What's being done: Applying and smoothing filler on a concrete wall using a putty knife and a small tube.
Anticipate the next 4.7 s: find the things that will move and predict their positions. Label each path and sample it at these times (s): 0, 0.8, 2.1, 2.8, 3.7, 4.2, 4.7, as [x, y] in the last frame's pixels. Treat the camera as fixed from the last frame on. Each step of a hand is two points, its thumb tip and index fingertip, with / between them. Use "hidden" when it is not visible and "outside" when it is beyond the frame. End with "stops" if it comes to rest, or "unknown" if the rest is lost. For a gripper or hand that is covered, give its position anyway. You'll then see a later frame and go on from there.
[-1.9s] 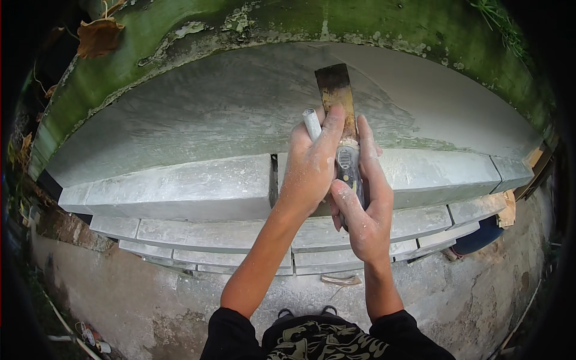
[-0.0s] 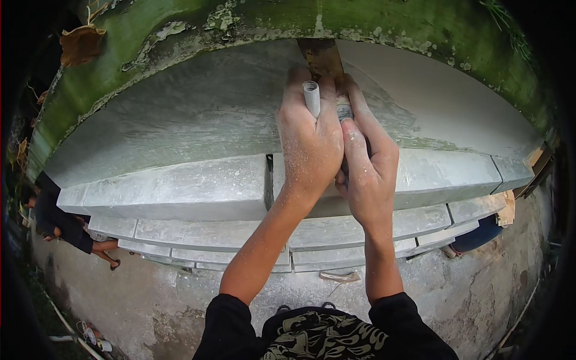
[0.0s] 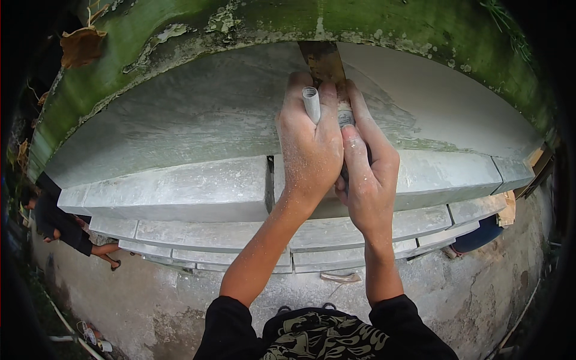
rusty putty knife with gray handle: [342, 108] [333, 118] [324, 99] [321, 113] [329, 111] [313, 110] [376, 313]
small white tube: [311, 103] [305, 108] [292, 82] [296, 100] [299, 93] [280, 96] [280, 233]
left hand: [328, 89]/[323, 94] [319, 96]/[324, 113] [313, 82]/[316, 107] [314, 81]/[315, 106] [318, 83]/[316, 109] [299, 78]/[303, 114] [246, 318]/[241, 317]
right hand: [348, 140]/[349, 98] [336, 147]/[336, 104] [328, 140]/[330, 94] [332, 139]/[330, 100] [327, 128]/[330, 92] [324, 142]/[327, 103] [374, 314]/[369, 313]

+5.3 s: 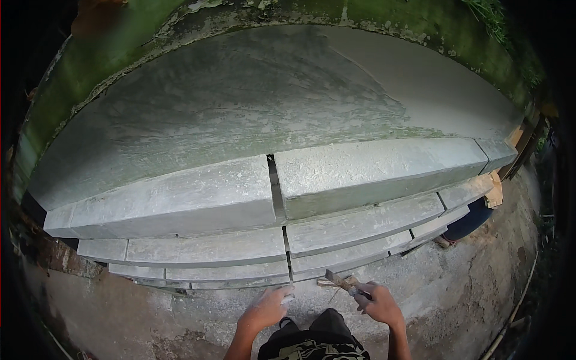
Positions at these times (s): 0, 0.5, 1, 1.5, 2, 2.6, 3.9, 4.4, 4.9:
rusty putty knife with gray handle: [351, 287] [326, 130] [317, 117] [321, 108] [328, 99] [333, 116] [340, 103] [345, 90] [342, 84]
small white tube: [287, 299] [296, 169] [289, 107] [294, 93] [301, 82] [306, 106] [310, 86] [317, 81] [313, 70]
left hand: [280, 303]/[285, 292] [317, 138]/[305, 119] [306, 77]/[308, 107] [308, 87]/[310, 112] [317, 77]/[316, 103] [321, 85]/[320, 115] [327, 81]/[325, 112] [331, 69]/[330, 104] [334, 64]/[326, 91]
right hand: [356, 297]/[350, 288] [336, 168]/[335, 119] [321, 137]/[325, 94] [324, 135]/[328, 96] [335, 128]/[333, 89] [343, 148]/[336, 113] [349, 128]/[337, 95] [354, 127]/[343, 91] [354, 117]/[341, 81]

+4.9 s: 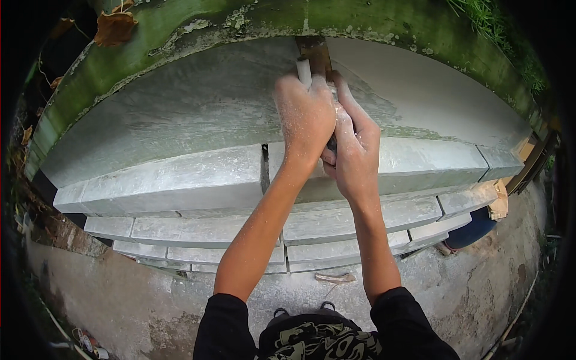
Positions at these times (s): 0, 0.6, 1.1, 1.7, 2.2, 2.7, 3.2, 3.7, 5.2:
rusty putty knife with gray handle: [329, 85] [332, 99] [330, 114] [330, 115] [334, 103] [338, 87] [332, 91] [333, 99] [345, 102]
small white tube: [304, 73] [307, 86] [307, 104] [307, 106] [308, 90] [312, 72] [305, 74] [309, 84] [321, 85]
left hand: [322, 67]/[316, 91] [321, 81]/[322, 108] [323, 92]/[322, 122] [321, 96]/[319, 125] [327, 79]/[324, 110] [327, 75]/[326, 97] [319, 75]/[318, 103] [321, 84]/[322, 112] [331, 89]/[330, 113]
right hand: [336, 116]/[329, 83] [339, 128]/[332, 94] [337, 148]/[332, 113] [336, 144]/[333, 111] [339, 138]/[333, 103] [348, 128]/[337, 89] [336, 130]/[334, 90] [337, 140]/[335, 100] [351, 140]/[342, 102]

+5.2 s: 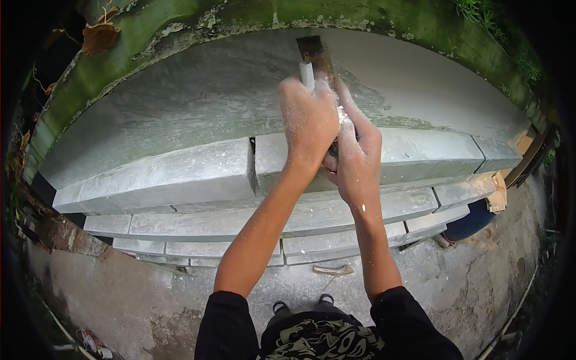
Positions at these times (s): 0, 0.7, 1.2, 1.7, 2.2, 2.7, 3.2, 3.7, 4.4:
rusty putty knife with gray handle: [331, 93] [333, 74] [335, 69] [383, 295] [358, 297] [338, 298] [342, 268] [342, 132] [331, 125]
small white tube: [307, 76] [309, 59] [310, 54] [239, 310] [262, 289] [282, 268] [291, 277] [324, 166] [307, 107]
left hand: [317, 80]/[317, 104] [322, 54]/[320, 81] [319, 66]/[318, 91] [241, 308]/[239, 309] [249, 309]/[247, 310] [282, 270]/[281, 268] [303, 264]/[295, 249] [332, 141]/[323, 103] [320, 88]/[318, 102]
right hand: [338, 131]/[329, 92] [340, 105]/[333, 73] [339, 109]/[337, 79] [380, 304]/[386, 291] [331, 333]/[337, 335] [334, 300]/[339, 301] [353, 279]/[342, 262] [344, 162]/[346, 123] [335, 147]/[337, 116]

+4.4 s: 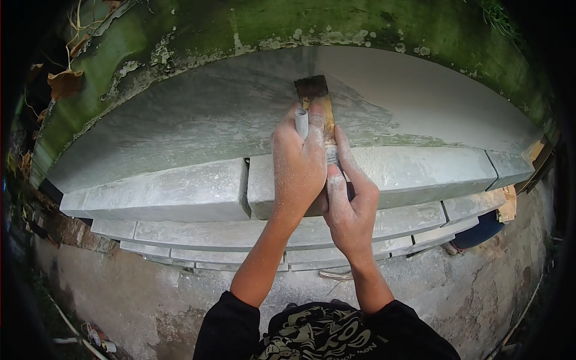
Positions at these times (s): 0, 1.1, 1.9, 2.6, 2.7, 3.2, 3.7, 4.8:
rusty putty knife with gray handle: [329, 144] [330, 128] [334, 128] [338, 137] [330, 127] [342, 124] [339, 138] [340, 112]
small white tube: [301, 123] [303, 105] [305, 101] [312, 111] [302, 101] [311, 93] [307, 108] [306, 80]
left hand: [316, 103]/[315, 116] [317, 96]/[317, 127] [320, 90]/[315, 121] [320, 90]/[317, 120] [319, 89]/[317, 121] [326, 86]/[323, 123] [320, 85]/[319, 120] [319, 78]/[315, 97]
right hand: [332, 169]/[337, 131] [334, 169]/[339, 129] [334, 162]/[337, 125] [336, 159]/[339, 125] [335, 163]/[338, 127] [341, 161]/[345, 125] [343, 156]/[345, 118] [337, 150]/[340, 114]

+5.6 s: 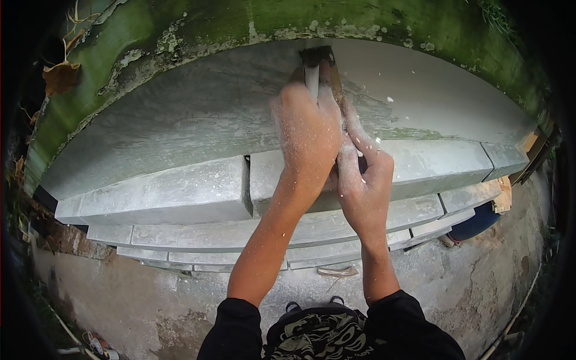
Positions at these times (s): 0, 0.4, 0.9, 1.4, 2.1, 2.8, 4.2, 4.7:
rusty putty knife with gray handle: [339, 112] [339, 116] [334, 122] [383, 266] [390, 304] [409, 231] [428, 137] [430, 136]
small white tube: [311, 82] [311, 86] [297, 81] hidden hidden [355, 262] [439, 161] [437, 161]
left hand: [321, 76]/[312, 90] [323, 79]/[317, 95] [310, 72]/[307, 103] [266, 347]/[265, 346] [284, 290]/[281, 291] [352, 255]/[348, 239] [418, 166]/[401, 123] [414, 167]/[403, 123]
right hand: [339, 147]/[340, 108] [342, 143]/[344, 103] [345, 153]/[345, 115] [372, 353]/[374, 354] [384, 307]/[387, 305] [421, 245]/[411, 226] [442, 163]/[431, 125] [443, 159]/[433, 125]

